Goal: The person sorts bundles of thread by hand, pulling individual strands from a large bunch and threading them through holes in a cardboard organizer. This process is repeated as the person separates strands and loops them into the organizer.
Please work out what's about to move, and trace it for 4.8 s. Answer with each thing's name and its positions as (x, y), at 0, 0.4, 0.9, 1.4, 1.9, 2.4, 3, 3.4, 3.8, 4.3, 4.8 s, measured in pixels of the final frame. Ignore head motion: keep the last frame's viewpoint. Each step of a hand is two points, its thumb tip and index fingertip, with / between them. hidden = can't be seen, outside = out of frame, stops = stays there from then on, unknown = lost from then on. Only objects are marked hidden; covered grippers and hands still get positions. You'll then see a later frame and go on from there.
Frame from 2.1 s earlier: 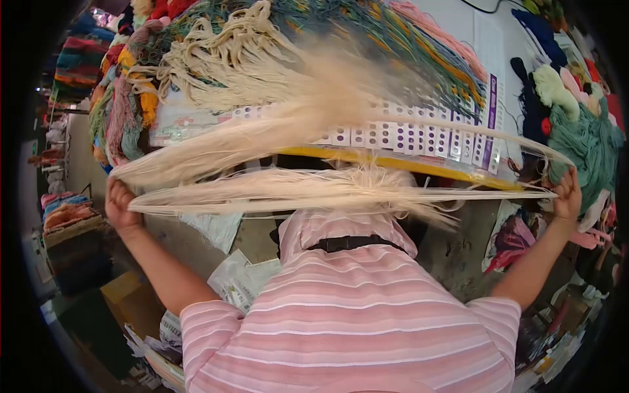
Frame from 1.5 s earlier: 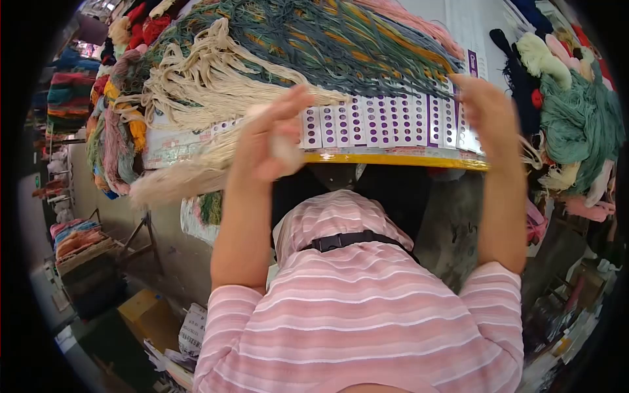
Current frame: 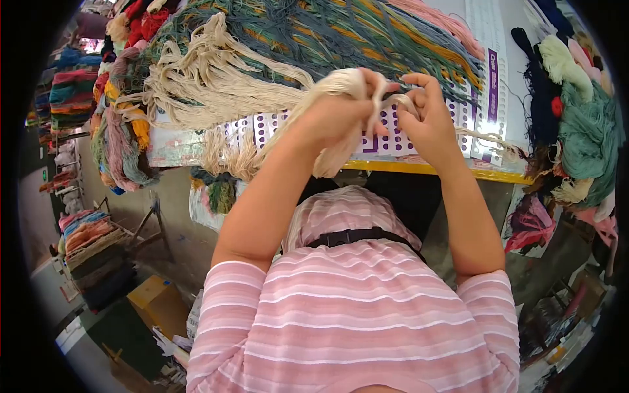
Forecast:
large cream thread bundle: (329, 93) (240, 126) (295, 144) (279, 166) (256, 161) (263, 162) (249, 160) (254, 161) (255, 160) (251, 159) (265, 166)
small bunch of cream strands: (403, 104) (316, 90) hidden hidden hidden hidden hidden hidden hidden hidden hidden
left hand: (383, 100)/(386, 90) (221, 57)/(217, 63) (295, 108)/(337, 100) (277, 150)/(325, 135) (265, 159)/(291, 130) (260, 143)/(301, 126) (281, 177)/(289, 117) (268, 159)/(296, 121) (273, 166)/(300, 120) (270, 162)/(297, 123) (261, 145)/(297, 114)
right hand: (404, 110)/(406, 88) (399, 116)/(400, 98) (342, 144)/(340, 130) (327, 153)/(318, 161) (313, 170)/(306, 160) (300, 182)/(303, 175) (304, 192)/(305, 186) (322, 168)/(320, 163) (303, 187)/(306, 180) (317, 170)/(313, 165) (308, 185)/(309, 180)

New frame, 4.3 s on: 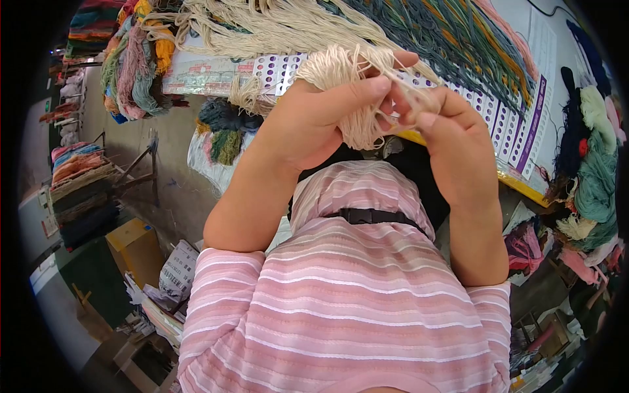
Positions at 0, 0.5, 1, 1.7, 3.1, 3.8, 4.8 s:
large cream thread bundle: (344, 77) (352, 93) (349, 90) (339, 95) (378, 68) (414, 71) (407, 60)
small bunch of cream strands: hidden hidden hidden (450, 133) hidden (509, 115) (446, 73)
left hand: (382, 83)/(406, 60) (370, 63)/(402, 53) (364, 61)/(402, 53) (351, 145)/(374, 108) (449, 74)/(458, 68) (463, 93)/(463, 97) (423, 26)/(433, 25)
right hand: (418, 114)/(412, 108) (392, 131)/(392, 126) (411, 126)/(400, 126) (476, 148)/(466, 145) (583, 129)/(567, 108) (471, 99)/(469, 94) (479, 103)/(480, 91)

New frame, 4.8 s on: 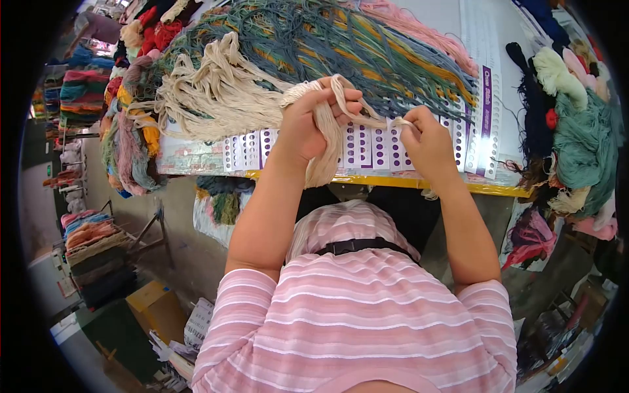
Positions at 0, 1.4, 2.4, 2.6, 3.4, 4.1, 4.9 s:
large cream thread bundle: (322, 123) (309, 172) (249, 157) (247, 155) (254, 154) (259, 158) (253, 160)
left hand: (327, 87)/(338, 81) (310, 145)/(357, 138) (278, 171)/(299, 130) (284, 176)/(300, 127) (289, 172)/(308, 134) (281, 162)/(309, 130) (286, 176)/(313, 146)
right hand: (407, 131)/(407, 118) (334, 167)/(328, 170) (307, 190)/(307, 188) (308, 191)/(304, 190) (324, 189)/(305, 197) (328, 157)/(326, 155) (308, 188)/(310, 191)

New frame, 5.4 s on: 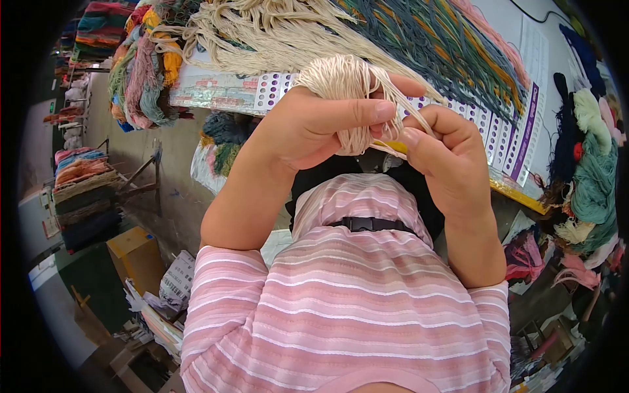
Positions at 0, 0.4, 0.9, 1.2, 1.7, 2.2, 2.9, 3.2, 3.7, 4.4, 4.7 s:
large cream thread bundle: (341, 81) (338, 81) (353, 105) (355, 111) (337, 86) (331, 88) (339, 108) (253, 127) (227, 150) (424, 91) (419, 87)
small bunch of cream strands: hidden hidden hidden hidden hidden hidden hidden (506, 154) (549, 236) (529, 154) (521, 143)
left hand: (389, 104)/(413, 88) (386, 106)/(412, 87) (361, 66)/(411, 69) (363, 72)/(418, 78) (372, 95)/(406, 83) (376, 119)/(394, 117) (381, 150)/(410, 108) (163, 123)/(161, 138) (142, 117)/(143, 119) (470, 114)/(470, 117) (467, 110)/(465, 114)
right hand: (406, 133)/(405, 141) (407, 130)/(406, 138) (411, 118)/(404, 106) (380, 126)/(376, 121) (395, 141)/(393, 133) (416, 139)/(407, 139) (405, 138)/(394, 141) (571, 170)/(570, 187) (613, 259)/(612, 247) (474, 109)/(472, 112) (476, 123)/(474, 115)

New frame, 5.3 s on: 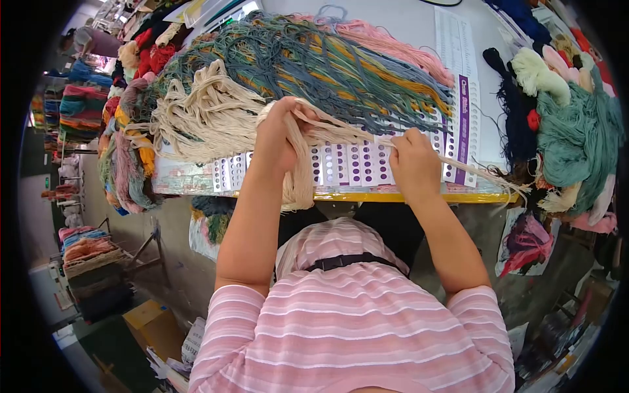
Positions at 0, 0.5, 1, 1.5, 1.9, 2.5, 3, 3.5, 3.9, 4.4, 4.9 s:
large cream thread bundle: (295, 147) (340, 134) (209, 133) (285, 180) (250, 185) (236, 193) (243, 197) (231, 192) (230, 197) (207, 193) (216, 187)
small bunch of cream strands: (378, 140) (394, 141) (287, 110) hidden hidden hidden hidden hidden hidden hidden hidden
left hand: (290, 99)/(299, 99) (381, 141)/(376, 137) (187, 70)/(181, 63) (285, 156)/(324, 144) (256, 169)/(287, 158) (233, 170)/(274, 160) (241, 176)/(286, 169) (224, 171)/(268, 156) (218, 174)/(267, 158) (231, 207)/(250, 192) (227, 188)/(262, 163)
right hand: (399, 152)/(398, 144) (394, 140)/(394, 130) (396, 145)/(397, 140) (314, 185)/(312, 187) (299, 185)/(295, 189) (276, 200)/(274, 179) (258, 204)/(258, 196) (265, 188)/(269, 187) (259, 206)/(265, 204) (265, 210)/(264, 211) (269, 200)/(266, 199)

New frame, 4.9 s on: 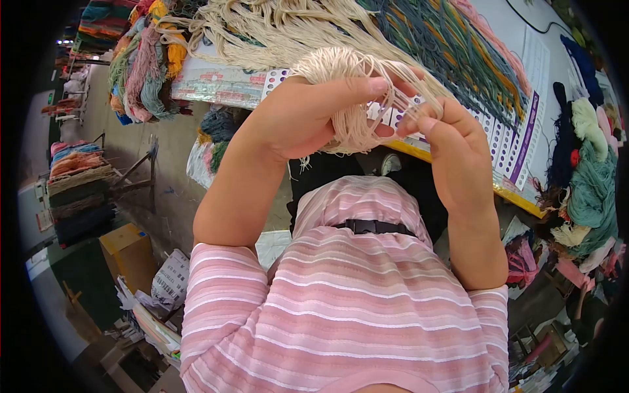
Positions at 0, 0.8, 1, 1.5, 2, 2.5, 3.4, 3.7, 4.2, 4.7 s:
large cream thread bundle: (341, 79) (341, 75) (345, 64) (246, 110) (346, 79) (448, 96) (438, 96) (461, 92) (304, 38) (456, 120)
small bunch of cream strands: hidden hidden hidden (535, 216) (559, 215) (533, 163) (493, 119) (503, 123) (395, 54) hidden
left hand: (387, 82)/(412, 77) (404, 119)/(421, 81) (375, 113)/(406, 90) (126, 88)/(126, 96) (410, 63)/(424, 50) (483, 123)/(482, 125) (447, 50)/(455, 53) (492, 131)/(498, 117) outside (478, 99)/(492, 115)
right hand: (415, 123)/(408, 120) (404, 135)/(402, 128) (426, 120)/(419, 120) (580, 233)/(579, 231) (580, 178)/(572, 163) (489, 121)/(487, 123) (500, 128)/(503, 123) (506, 129)/(509, 110) (495, 133)/(497, 123) (471, 136)/(460, 128)

